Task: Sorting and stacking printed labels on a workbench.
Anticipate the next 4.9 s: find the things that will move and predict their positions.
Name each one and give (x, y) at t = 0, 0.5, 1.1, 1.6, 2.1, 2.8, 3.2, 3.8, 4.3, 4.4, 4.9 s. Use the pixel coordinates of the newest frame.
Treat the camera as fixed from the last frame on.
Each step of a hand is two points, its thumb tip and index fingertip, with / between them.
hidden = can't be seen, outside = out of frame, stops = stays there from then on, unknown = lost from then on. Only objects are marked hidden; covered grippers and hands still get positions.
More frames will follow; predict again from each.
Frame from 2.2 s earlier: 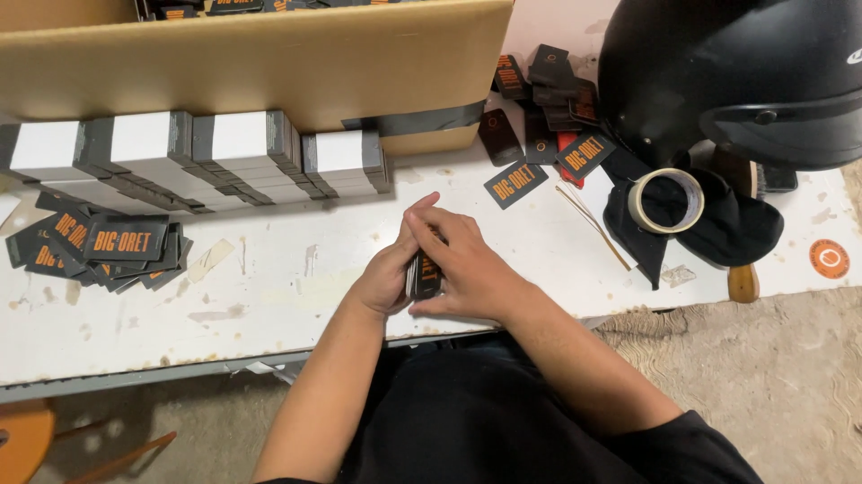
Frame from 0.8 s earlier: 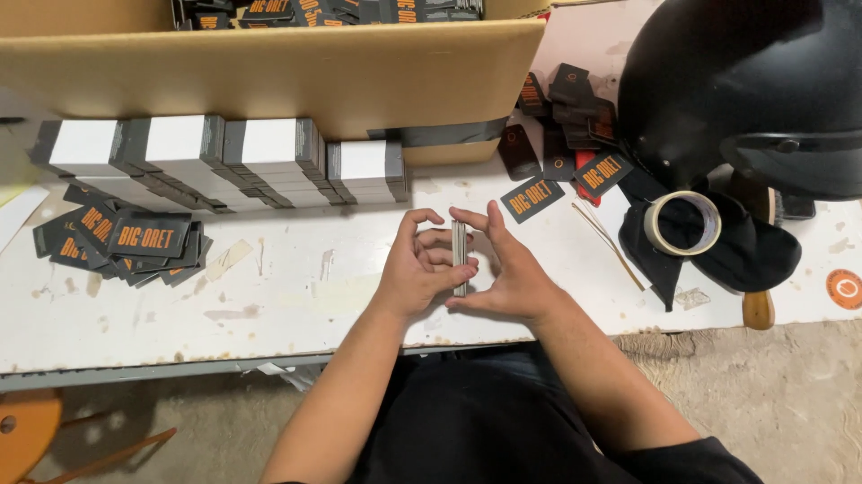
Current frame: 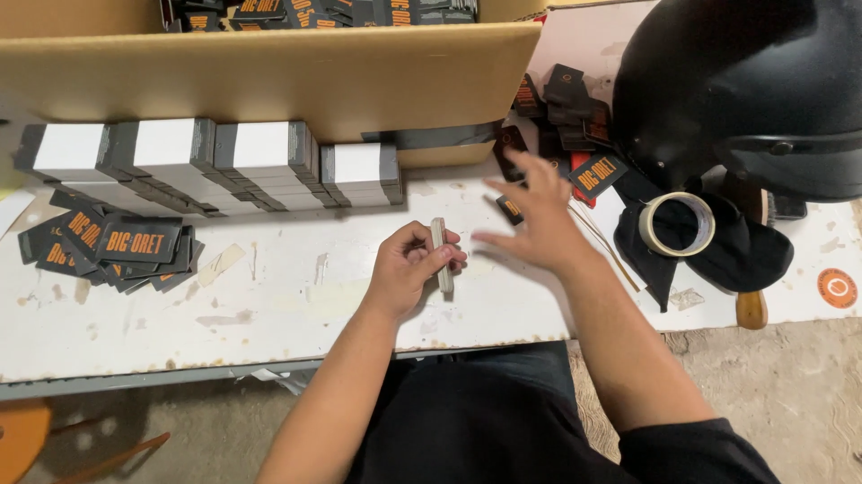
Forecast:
stack of black printed labels: (442, 254) (443, 253) (443, 256) (427, 243) (431, 258) (436, 249) (442, 248) stops
black printed label: hidden hidden (541, 129) (491, 207) (441, 253) hidden hidden hidden hidden hidden hidden
bunch of loose black labels: (571, 109) (571, 109) (571, 109) (571, 109) (571, 109) (571, 109) (579, 115) (575, 122) (545, 168) (542, 176) (548, 203)
left hand: (453, 250)/(436, 257) (453, 250)/(435, 256) (454, 252)/(437, 247) (427, 247)/(420, 198) (435, 266)/(428, 214) (436, 246)/(434, 214) (441, 243)/(440, 211) (444, 242)/(446, 208) stops
right hand: (472, 241)/(484, 187) (508, 139)/(518, 129) (564, 149)/(579, 120) (509, 228)/(527, 209) (452, 294)/(452, 291) (509, 228)/(519, 214) (559, 163)/(588, 117) (572, 128)/(571, 95) (567, 171)/(569, 151) (557, 180)/(565, 156) (597, 170)/(601, 154)

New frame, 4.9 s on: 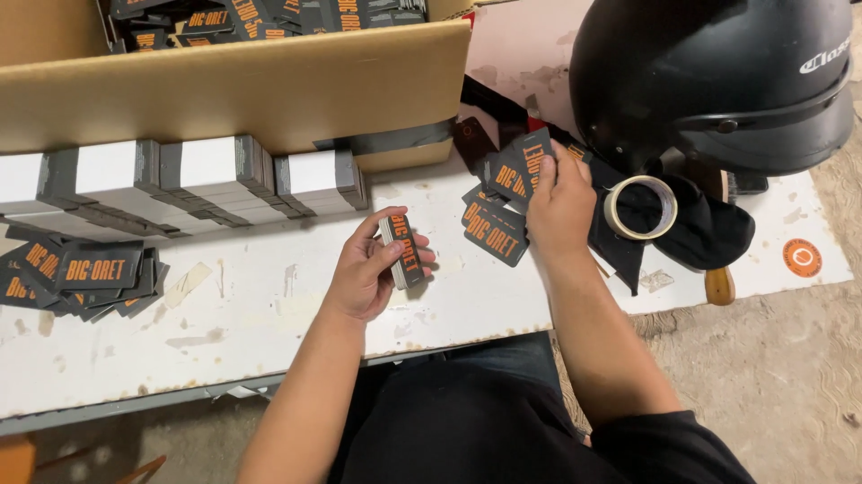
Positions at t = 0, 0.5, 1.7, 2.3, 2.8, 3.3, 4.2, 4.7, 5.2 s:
bunch of loose black labels: (509, 195) (502, 204) (502, 220) (503, 207) (502, 213) (506, 205) stops
black printed label: hidden hidden hidden (488, 215) (488, 217) (503, 168) (410, 253) hidden hidden
left hand: (402, 246)/(404, 213) (405, 247)/(406, 212) (404, 245)/(403, 211) (405, 245)/(406, 210) (401, 245)/(402, 210) (398, 243)/(401, 207) (410, 261)/(420, 232) (410, 253)/(415, 215) (406, 253)/(411, 212)
right hand: (551, 159)/(555, 143) (460, 234)/(471, 195) (499, 182)/(508, 141) (516, 248)/(502, 219) (483, 230)/(475, 194) (512, 150)/(502, 138) (416, 237)/(416, 214) (504, 230)/(524, 189) (509, 220)/(533, 159)

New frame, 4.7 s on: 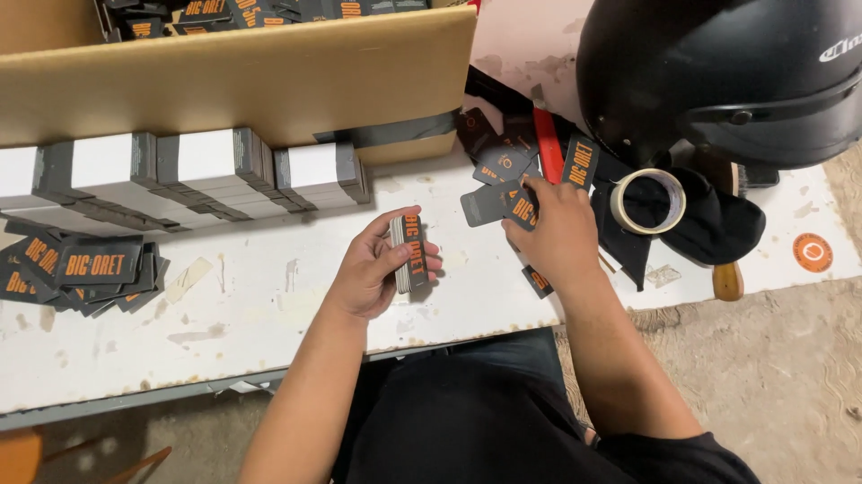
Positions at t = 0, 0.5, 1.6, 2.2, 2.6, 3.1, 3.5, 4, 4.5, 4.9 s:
bunch of loose black labels: (509, 192) (509, 192) (509, 192) (509, 192) (494, 193) (490, 195) (486, 205) (480, 211) (507, 223) (507, 223)
black printed label: (486, 204) (486, 204) (480, 208) (484, 204) (458, 217) stops
black printed label: hidden hidden hidden (505, 163) (499, 168) (491, 171) (446, 246) stops
right hand: (508, 225)/(529, 184) (513, 215)/(538, 153) (493, 229)/(465, 195) (489, 219)/(480, 207) (494, 196)/(493, 151) (523, 172)/(507, 159) (509, 188)/(508, 153) (474, 189)/(480, 154) (470, 158)/(479, 133) (490, 154)/(496, 147)

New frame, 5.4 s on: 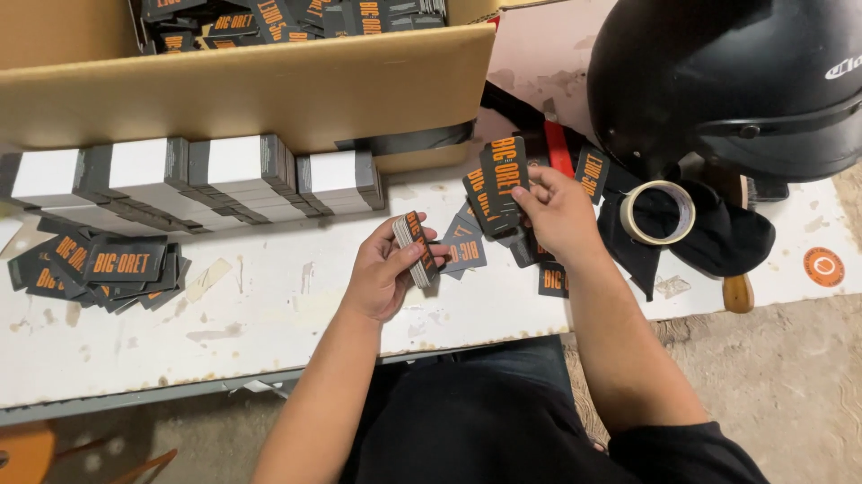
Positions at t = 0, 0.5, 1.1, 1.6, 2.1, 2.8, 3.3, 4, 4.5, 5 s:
stack of black printed labels: (415, 249) (416, 256) (415, 256) (412, 250) (411, 256) (374, 233) (392, 239) (394, 239) (421, 275) (424, 270)
bunch of loose black labels: (488, 239) (488, 239) (488, 239) (488, 239) (488, 239) (488, 239) (516, 237) (516, 228) (511, 211) (494, 200)
fanned bunch of black labels: (497, 186) (471, 210) (454, 215) (431, 239) (418, 254) hidden hidden hidden hidden hidden
left hand: (422, 246)/(422, 218) (426, 262)/(430, 225) (426, 266)/(433, 226) (423, 255)/(412, 213) (422, 255)/(415, 221) (372, 224)/(379, 212) (396, 233)/(395, 211) (399, 233)/(396, 211) (435, 272)/(446, 261) (437, 272)/(442, 250)
right hand: (515, 191)/(517, 172) (493, 213)/(487, 199) (478, 221)/(475, 207) (446, 247)/(442, 226) (426, 262)/(420, 219) (426, 266)/(424, 218) (451, 256)/(461, 211) (516, 286)/(536, 247) (470, 283)/(487, 244) (473, 267)/(483, 260)

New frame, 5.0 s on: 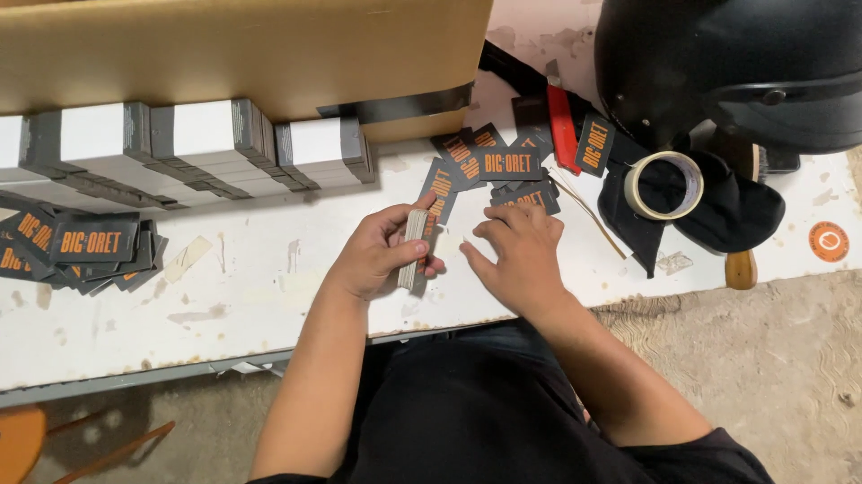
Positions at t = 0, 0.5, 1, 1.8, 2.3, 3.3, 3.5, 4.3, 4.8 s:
stack of black printed labels: (416, 249) (412, 253) (409, 252) (388, 229) (399, 227) (391, 224) (363, 218) (412, 274) (425, 276)
yellow paper strip: (589, 216) (589, 216) (589, 216) (589, 216) (591, 201) (588, 209) (503, 219) (422, 245) (422, 245)
left hand: (430, 250)/(435, 227) (427, 256)/(436, 232) (425, 252)/(434, 228) (386, 220)/(404, 202) (400, 221)/(408, 195) (385, 215)/(382, 185) (346, 207)/(349, 180) (429, 269)/(391, 188) (431, 271)/(409, 266)
right hand: (468, 244)/(478, 236) (487, 254)/(472, 249) (493, 261)/(478, 252) (440, 243)/(457, 205) (583, 211)/(593, 204) (599, 215)/(596, 202) (518, 229)/(515, 216) (409, 343)/(440, 267) (408, 329)/(438, 286)

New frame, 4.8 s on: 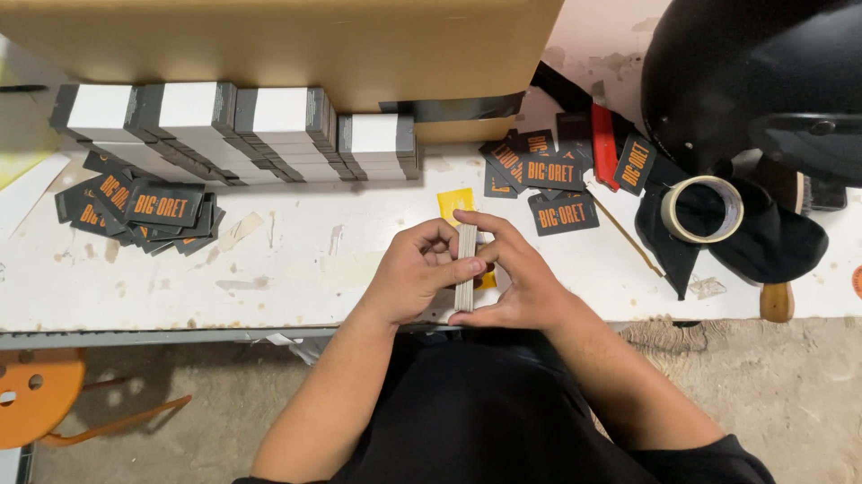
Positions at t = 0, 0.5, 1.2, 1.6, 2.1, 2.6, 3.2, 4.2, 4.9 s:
stack of black printed labels: (466, 268) (475, 268) (470, 267) (507, 237) (532, 209) (512, 224) (491, 245) (462, 235) (457, 230)
yellow paper strip: (466, 238) (466, 238) (466, 238) (465, 239) (471, 264) (468, 266) (450, 252) (434, 246) (470, 248)
left hand: (472, 264)/(450, 258) (488, 284)/(469, 265) (481, 293)/(466, 273) (468, 246)/(470, 236) (466, 259)/(455, 241) (465, 264)/(436, 217) (431, 242)/(419, 217) (427, 229)/(396, 195) (465, 214)/(475, 206)
right hand: (446, 314)/(479, 276) (450, 308)/(487, 277) (452, 313)/(485, 281) (481, 279)/(519, 253) (511, 241)/(549, 226) (491, 259)/(527, 231) (476, 284)/(502, 249) (456, 272)/(465, 241) (454, 264)/(468, 235)

